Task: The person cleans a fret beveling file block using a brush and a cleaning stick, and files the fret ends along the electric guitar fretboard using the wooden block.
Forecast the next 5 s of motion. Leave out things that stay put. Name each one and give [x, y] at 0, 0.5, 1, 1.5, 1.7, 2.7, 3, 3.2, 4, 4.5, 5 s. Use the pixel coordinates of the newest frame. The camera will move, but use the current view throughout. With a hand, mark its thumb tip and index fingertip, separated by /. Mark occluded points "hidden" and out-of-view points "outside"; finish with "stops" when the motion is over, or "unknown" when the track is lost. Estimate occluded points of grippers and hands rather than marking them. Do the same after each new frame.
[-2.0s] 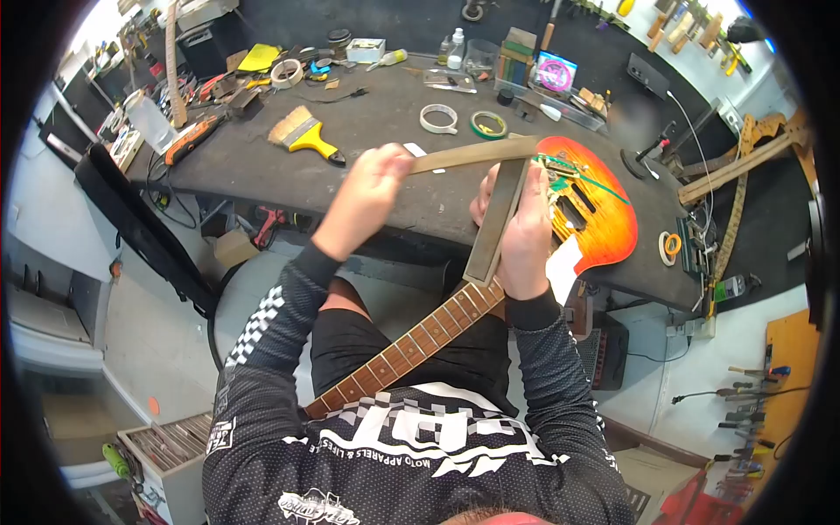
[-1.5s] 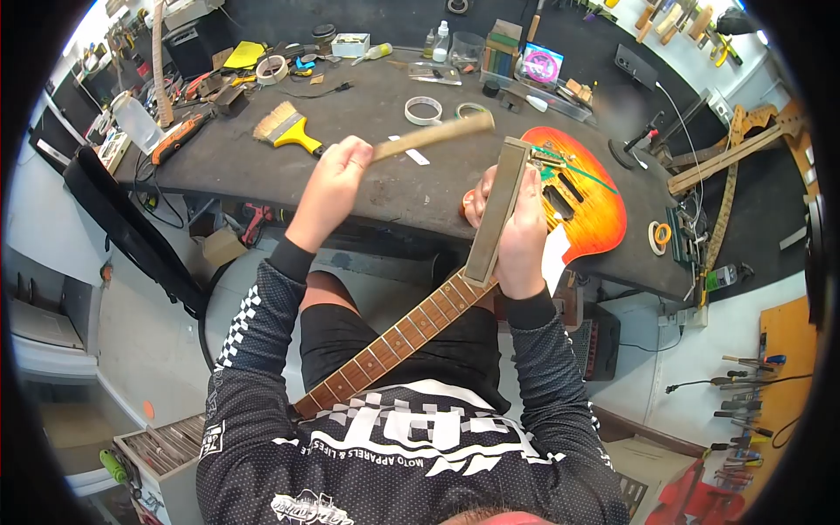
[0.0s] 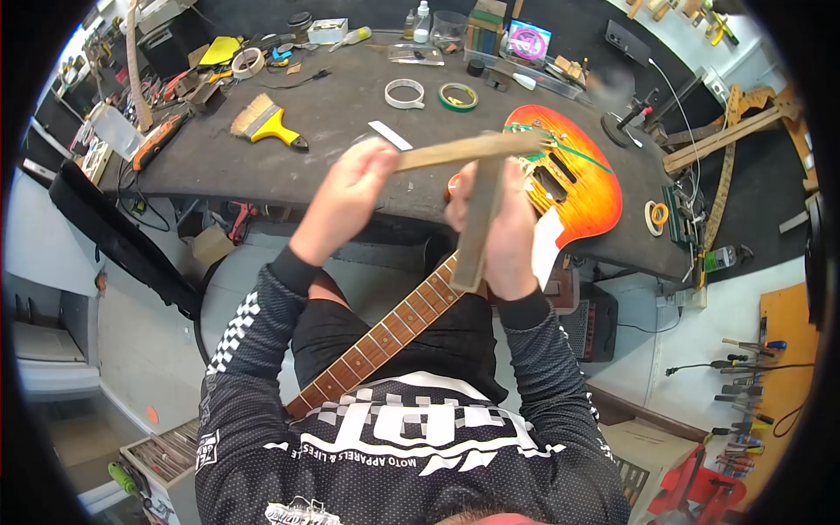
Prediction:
wooden-handled wire brush: [459, 150] [409, 149] [412, 158] [412, 151] [421, 145] [485, 217] [502, 225] [483, 169] [348, 59] [307, 97] [307, 97]
wooden fret beveling block: [479, 220] [507, 213] [502, 219] [500, 218] [495, 218] [508, 204] [453, 219] [364, 203] [316, 187] [372, 161] [350, 190]
flat metal file: [479, 220] [507, 213] [502, 219] [500, 218] [495, 218] [510, 197] [414, 199] [355, 202] [366, 181] [374, 165] [355, 195]
left hand: [390, 153]/[389, 169] [352, 164]/[350, 183] [356, 172]/[354, 193] [357, 174]/[359, 196] [368, 171]/[373, 197] [420, 233]/[418, 250] [437, 244]/[440, 263] [419, 185]/[417, 199] [336, 93]/[335, 102] [315, 148]/[347, 138] [333, 193]/[377, 174]
right hand: [520, 163]/[485, 173] [548, 167]/[509, 168] [544, 169]/[503, 171] [541, 167]/[498, 160] [535, 165]/[492, 163] [556, 159]/[513, 160] [545, 155]/[510, 142] [488, 122]/[450, 114] [331, 218]/[340, 193] [395, 183]/[359, 178] [387, 277]/[406, 231]

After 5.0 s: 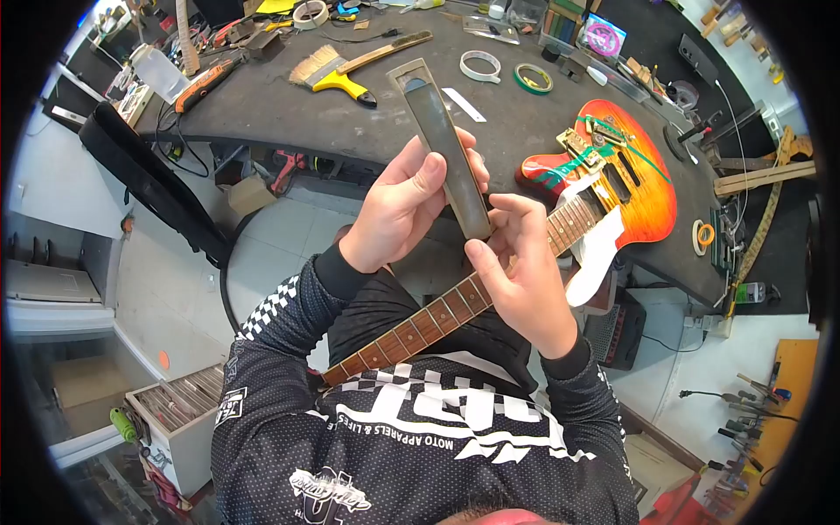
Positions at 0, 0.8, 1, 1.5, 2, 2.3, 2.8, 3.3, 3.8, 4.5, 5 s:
wooden fret beveling block: [442, 151] [437, 154] [438, 161] [439, 177] [442, 193] [440, 196] [448, 209] [449, 221] [434, 247] [433, 230] [432, 217]
flat metal file: [446, 157] [448, 156] [449, 160] [455, 164] [455, 180] [455, 187] [461, 196] [459, 202] [438, 234] [433, 221] [435, 211]
left hand: [429, 150]/[473, 139] [458, 180]/[464, 146] [462, 187]/[466, 149] [468, 200]/[472, 170] [479, 223]/[477, 174] [476, 234]/[472, 171] [463, 246]/[466, 179] [471, 267]/[459, 184] [483, 310]/[469, 208] [475, 298]/[460, 200] [475, 266]/[452, 175]
right hand: [466, 250]/[491, 205] [491, 229]/[508, 207] [504, 224]/[516, 204] [520, 207]/[522, 200] [505, 217]/[514, 191] [506, 231]/[515, 199] [501, 264]/[525, 209] [502, 279]/[534, 220] [505, 266]/[520, 217] [497, 264]/[508, 232] [506, 253]/[520, 221]

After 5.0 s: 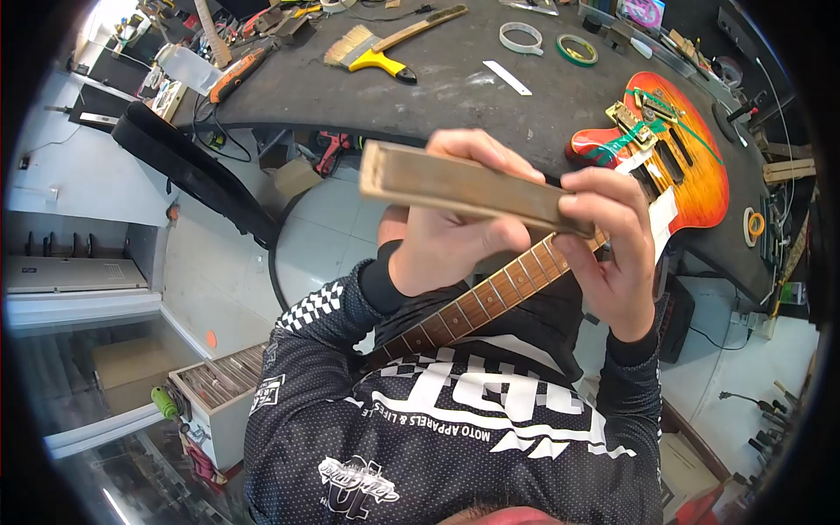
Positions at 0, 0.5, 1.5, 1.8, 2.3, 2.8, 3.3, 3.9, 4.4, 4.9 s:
wooden fret beveling block: [472, 194] [437, 188] [413, 315] [463, 283] [473, 280] [463, 287] [448, 297] [433, 303] [473, 282] [498, 267]
orange sunburst electric guitar: [577, 244] [552, 232] [516, 277] [517, 278] [516, 279] [513, 282] [511, 283] [509, 281] [517, 280] [519, 282]
left hand: [518, 250]/[493, 148] [426, 170]/[454, 164] [406, 331]/[422, 288] [450, 306]/[466, 264] [453, 302]/[473, 264] [449, 309]/[466, 267] [438, 314]/[455, 274] [428, 317]/[443, 275] [463, 303]/[479, 260] [476, 295]/[491, 251]
right hand: [554, 235]/[568, 200] [591, 214]/[599, 194] [569, 243]/[562, 237] stops

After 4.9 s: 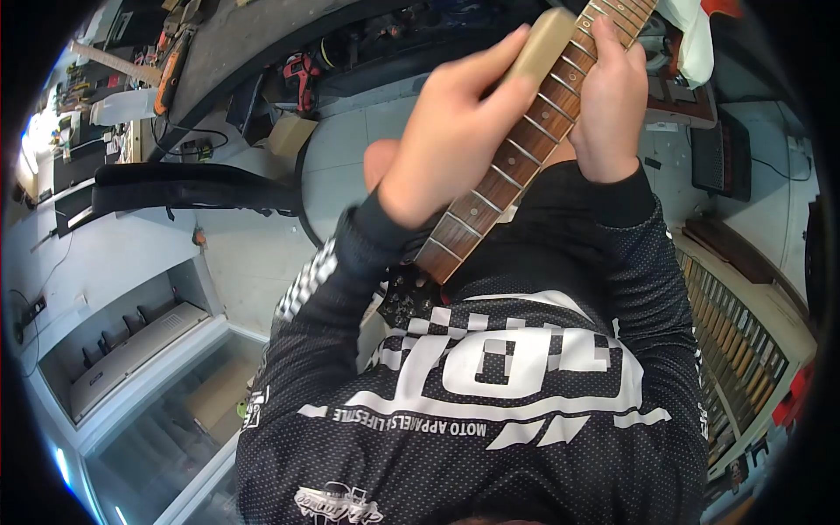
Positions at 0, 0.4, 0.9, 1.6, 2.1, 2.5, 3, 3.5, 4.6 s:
wooden fret beveling block: [532, 60] [499, 104] [539, 44] [563, 5] [554, 27] [572, 3] outside [554, 23] outside
orange sunburst electric guitar: [571, 76] [565, 75] [569, 67] [577, 52] [576, 60] [577, 58] [585, 44] [598, 31] [614, 15]
left hand: [521, 105]/[513, 49] [495, 123]/[498, 70] [533, 74]/[537, 29] [563, 32]/outside [547, 57]/[546, 20] [564, 35]/[568, 3] [596, 7]/outside [563, 55]/outside [589, 19]/outside
right hand: [607, 21]/[592, 18] [605, 22]/[592, 21] [607, 21]/[593, 15] [604, 18]/[591, 12] [609, 21]/[594, 13] [607, 24]/[596, 13] [615, 19]/[601, 4] outside outside

